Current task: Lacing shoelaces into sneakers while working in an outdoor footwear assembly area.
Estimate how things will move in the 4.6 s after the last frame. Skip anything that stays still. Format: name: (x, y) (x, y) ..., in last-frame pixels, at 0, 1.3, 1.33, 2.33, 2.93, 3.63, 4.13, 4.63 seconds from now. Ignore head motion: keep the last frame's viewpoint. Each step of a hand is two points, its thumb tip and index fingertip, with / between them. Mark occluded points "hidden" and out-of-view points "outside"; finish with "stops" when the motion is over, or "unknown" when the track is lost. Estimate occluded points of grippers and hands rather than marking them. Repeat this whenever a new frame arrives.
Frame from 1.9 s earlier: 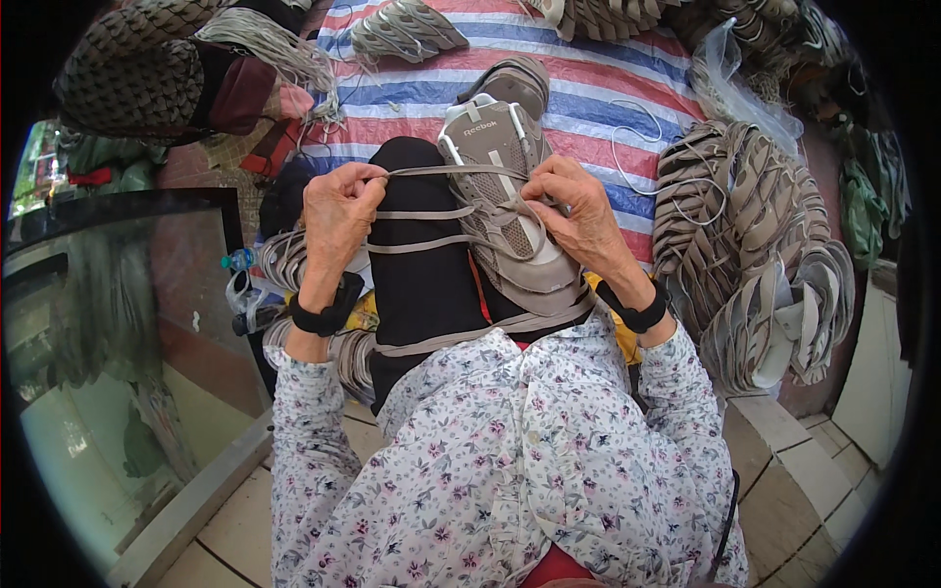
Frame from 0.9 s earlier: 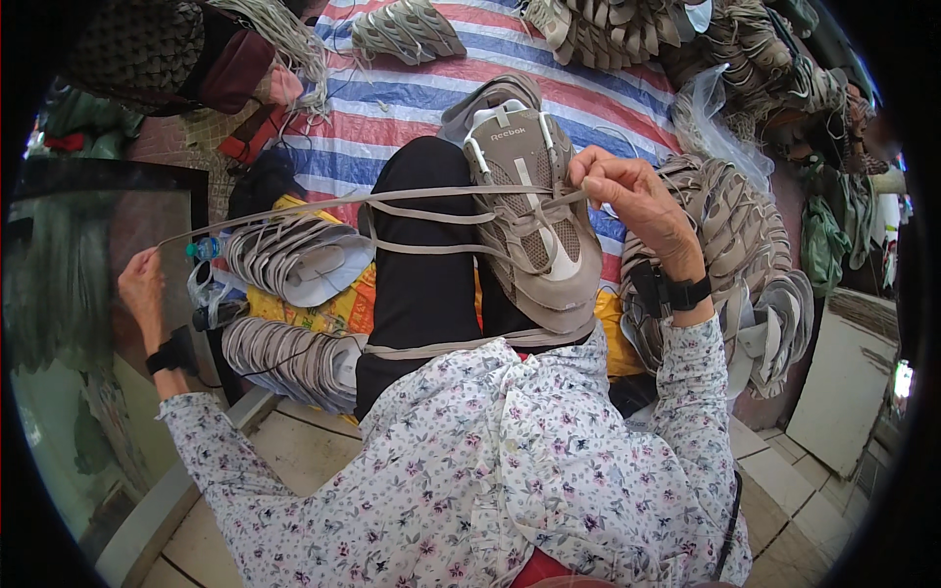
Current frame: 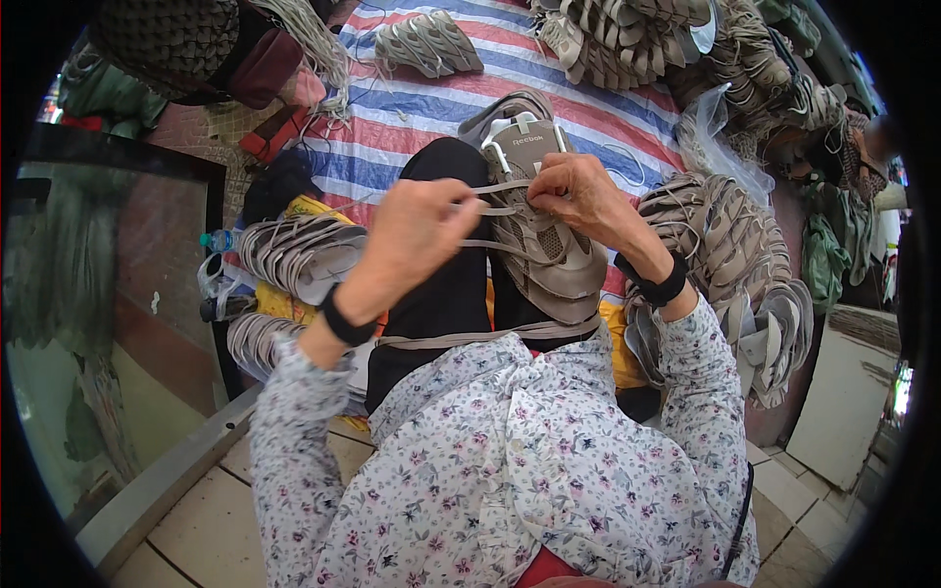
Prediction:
flat taupe shoelace: (503, 207) (529, 197) (527, 195) (487, 207) (485, 215) (511, 217) (497, 220) (525, 216)
left hand: (473, 202)/(468, 198) (515, 210)/(513, 206) (510, 202)/(514, 196) (505, 230)/(499, 229) (493, 240)/(492, 242) (480, 217)/(473, 223) (477, 216)/(470, 225) (492, 231)/(491, 222)
right hand: (539, 204)/(534, 194) (627, 119)/(615, 109) (619, 128)/(609, 118) (536, 200)/(532, 193) (530, 225)/(517, 208) (745, 110)/(735, 105) (526, 217)/(519, 213) (745, 118)/(740, 111)

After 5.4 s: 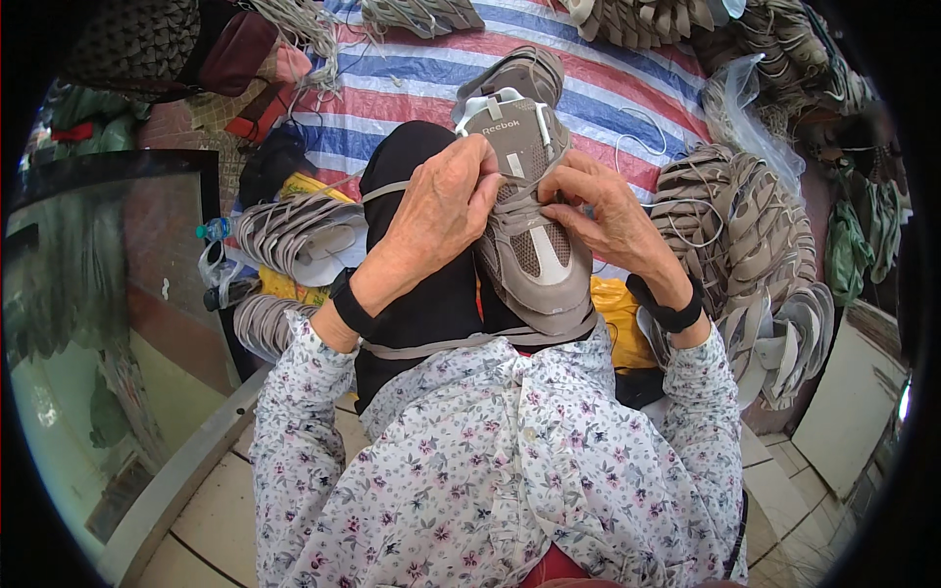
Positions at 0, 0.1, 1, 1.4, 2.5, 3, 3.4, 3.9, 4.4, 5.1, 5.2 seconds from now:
taupe Reebok sneaker upper: (526, 203) (525, 204) (526, 203) (523, 203) (538, 170) (528, 199) (527, 198) (526, 198) (527, 199) (531, 201) (535, 202)
flat taupe shoelace: (516, 210) (515, 211) (516, 203) (512, 195) (532, 164) (527, 180) (519, 194) (522, 195) (522, 195) (527, 194) (530, 195)
left hand: (493, 179)/(485, 169) (494, 180)/(484, 171) (466, 209)/(454, 208) (344, 211)/(351, 219) (136, 248)/(129, 221) (481, 190)/(474, 203) (478, 192)/(468, 207) (480, 180)/(464, 192) (479, 187)/(466, 201) (485, 187)/(471, 198) (487, 185)/(472, 197)
right hand: (551, 210)/(553, 195) (550, 212)/(556, 199) (556, 175)/(552, 170) (612, 178)/(612, 181) (878, 262)/(878, 251) (850, 318)/(849, 309) (689, 187)/(680, 170) (576, 175)/(573, 183) (567, 166)/(573, 179) (575, 167)/(579, 168) (581, 164)/(583, 175)

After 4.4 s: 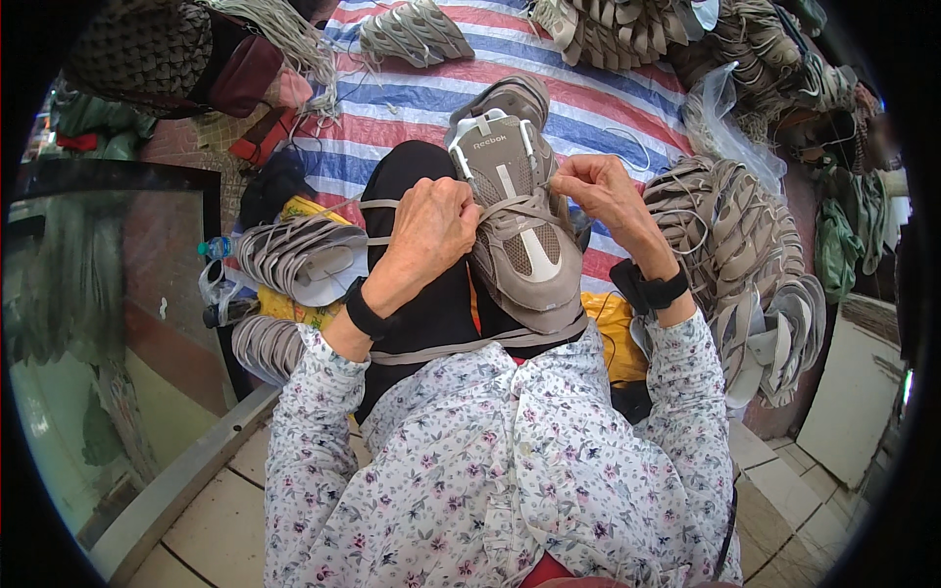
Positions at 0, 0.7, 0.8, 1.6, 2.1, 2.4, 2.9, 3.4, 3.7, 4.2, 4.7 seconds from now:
taupe Reebok sneaker upper: (516, 212) (520, 213) (523, 214) (528, 215) (536, 215) (537, 216) (537, 213) (537, 214) (534, 214) (529, 212) (517, 209)
flat taupe shoelace: (512, 209) (516, 207) (519, 208) (514, 211) (512, 216) (512, 217) (517, 209) (531, 202) (534, 207) (526, 206) (512, 203)
left hand: (471, 202)/(459, 216) (476, 202)/(464, 213) (478, 199)/(465, 212) (490, 195)/(477, 202) (485, 204)/(481, 214) (488, 207)/(483, 216) (491, 209)/(488, 199) (510, 206)/(505, 195) (500, 202)/(510, 177) (478, 218)/(469, 231) (491, 201)/(501, 198)
right hand: (552, 179)/(559, 192) (559, 179)/(564, 180) (565, 177)/(568, 187) (532, 177)/(533, 177) (518, 193)/(510, 181) (510, 198)/(505, 193) (551, 171)/(545, 163) (606, 123)/(588, 124) (596, 113)/(580, 116) (724, 70)/(716, 68) (758, 26)/(754, 19)

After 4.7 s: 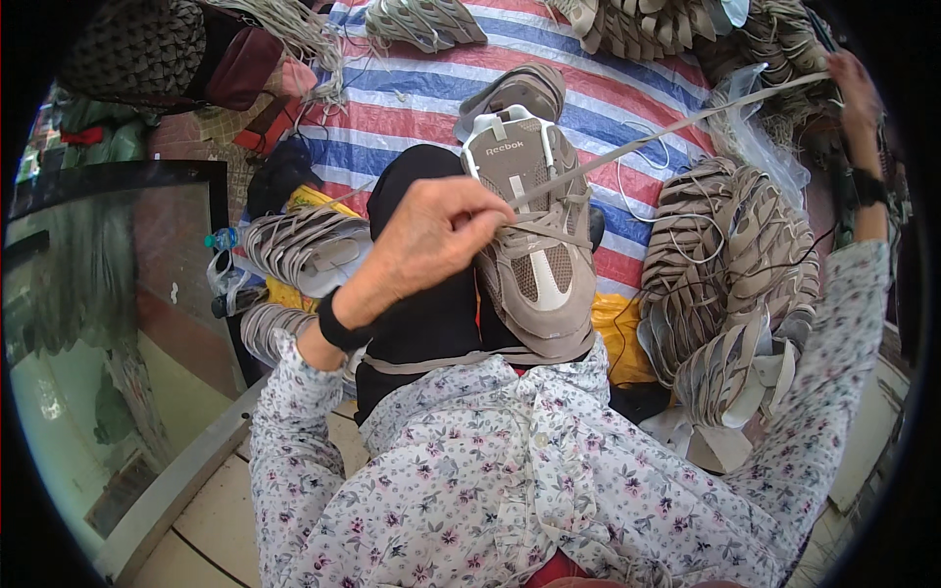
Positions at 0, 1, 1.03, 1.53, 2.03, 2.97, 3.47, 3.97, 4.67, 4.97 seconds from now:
flat taupe shoelace: (531, 210) (550, 221) (549, 221) (521, 209) (526, 207) (514, 188) (466, 198) (526, 212) (552, 197) (536, 213)
left hand: (502, 214)/(514, 210) (546, 197)/(551, 192) (546, 197)/(549, 193) (424, 154)/(426, 151) (361, 167)/(365, 163) (107, 274)/(108, 271) (37, 327)/(35, 299) unknown
right hand: (821, 47)/(816, 38) (568, 211)/(573, 205) (568, 211)/(574, 204) (551, 225)/(556, 212) (574, 214)/(570, 204) (558, 226)/(535, 201) (547, 196)/(537, 181) (700, 180)/(682, 154) (837, 331)/(836, 322) (795, 262)/(792, 252)

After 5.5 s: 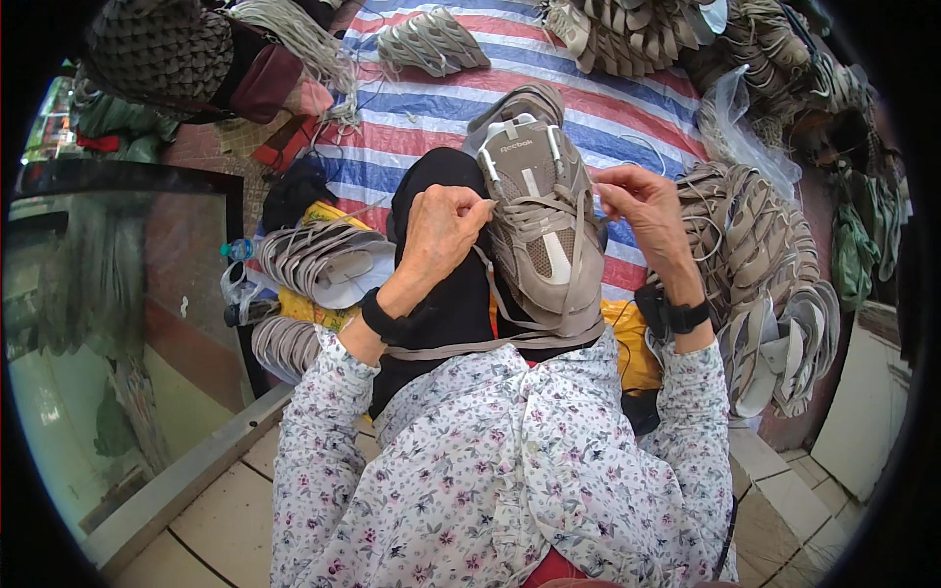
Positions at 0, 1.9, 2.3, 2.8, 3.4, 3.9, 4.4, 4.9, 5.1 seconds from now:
flat taupe shoelace: (537, 210) (543, 232) (541, 215) (542, 201) (541, 206) (542, 202) (554, 200) stops
left hand: (487, 205)/(481, 219) (493, 198)/(489, 211) (489, 201)/(494, 205) (516, 201)/(527, 155) (522, 199)/(521, 190) (490, 209)/(500, 204) (543, 176)/(549, 173) stops
right hand: (604, 185)/(596, 176) (522, 204)/(510, 196) (591, 139)/(572, 125) (610, 170)/(605, 167) (559, 181)/(559, 171) (682, 60)/(689, 58) (580, 176)/(578, 176) (565, 192)/(566, 192) (572, 193)/(577, 184)

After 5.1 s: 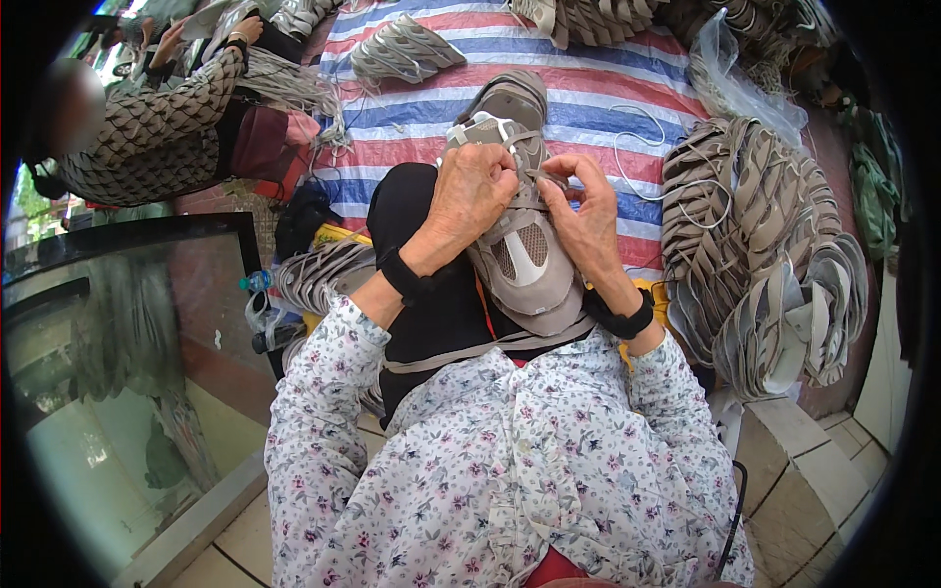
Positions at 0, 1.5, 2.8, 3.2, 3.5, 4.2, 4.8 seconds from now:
flat taupe shoelace: (520, 198) (496, 192) (523, 185) (511, 200) (484, 204) (487, 202) (386, 242)
left hand: (505, 174)/(508, 168) (192, 292)/(191, 288) (485, 181)/(475, 171) (477, 171)/(472, 172) (339, 166)/(364, 139) (239, 278)/(242, 259) (179, 500)/(160, 484)
right hand: (541, 183)/(546, 173) (519, 169)/(513, 162) unknown

